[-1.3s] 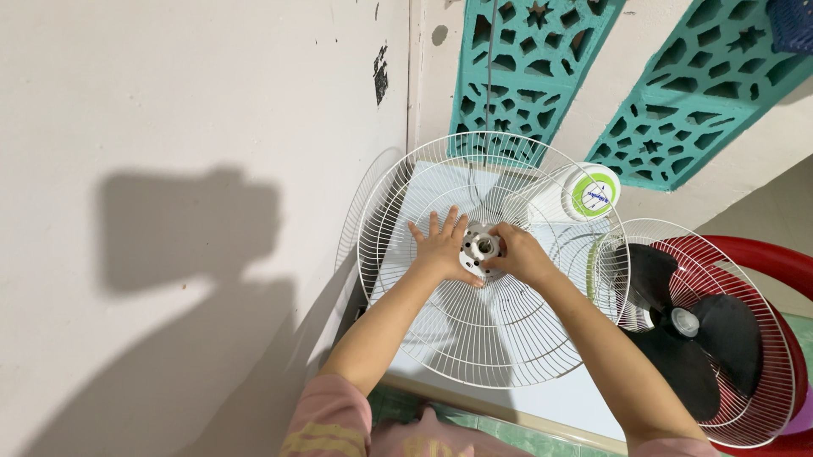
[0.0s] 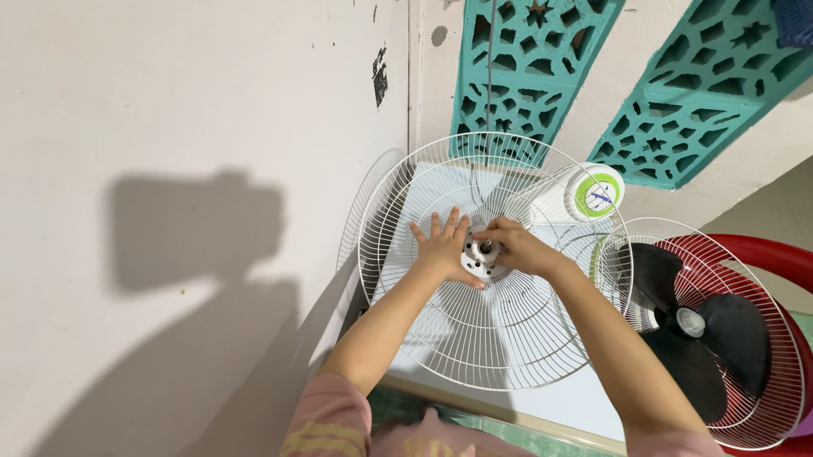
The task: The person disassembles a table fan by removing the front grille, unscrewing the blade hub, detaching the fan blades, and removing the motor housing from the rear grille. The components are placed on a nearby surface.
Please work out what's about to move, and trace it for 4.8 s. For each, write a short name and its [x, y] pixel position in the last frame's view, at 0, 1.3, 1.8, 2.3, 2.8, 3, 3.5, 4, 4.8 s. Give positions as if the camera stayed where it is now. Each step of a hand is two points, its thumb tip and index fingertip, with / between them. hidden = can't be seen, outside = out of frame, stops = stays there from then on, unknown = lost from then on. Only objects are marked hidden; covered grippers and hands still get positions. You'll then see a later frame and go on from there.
right hand: [499, 262]/[474, 239] [486, 270]/[485, 226] [519, 255]/[504, 235] [522, 255]/[504, 234] [522, 253]/[502, 236] [520, 253]/[506, 247] [517, 251]/[505, 244] [519, 251]/[510, 249] [521, 253]/[499, 229]

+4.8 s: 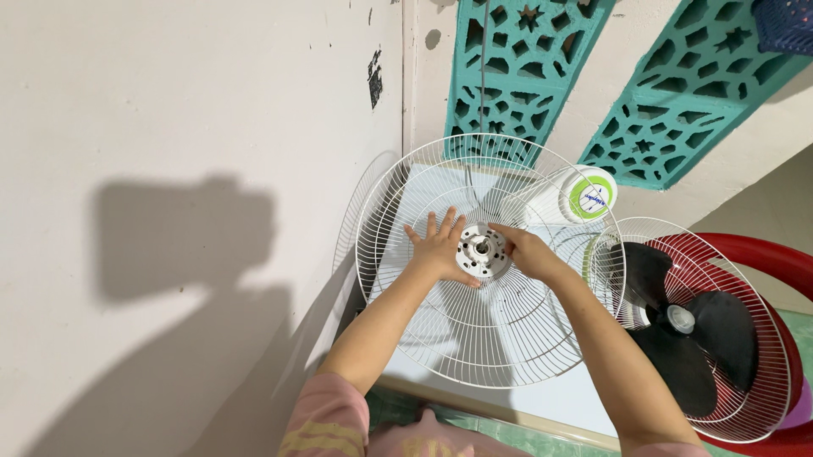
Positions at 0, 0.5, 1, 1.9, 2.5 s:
right hand: [515, 253]/[494, 229] [497, 270]/[484, 230] [486, 271]/[487, 234] [474, 268]/[486, 239] [489, 270]/[471, 242]

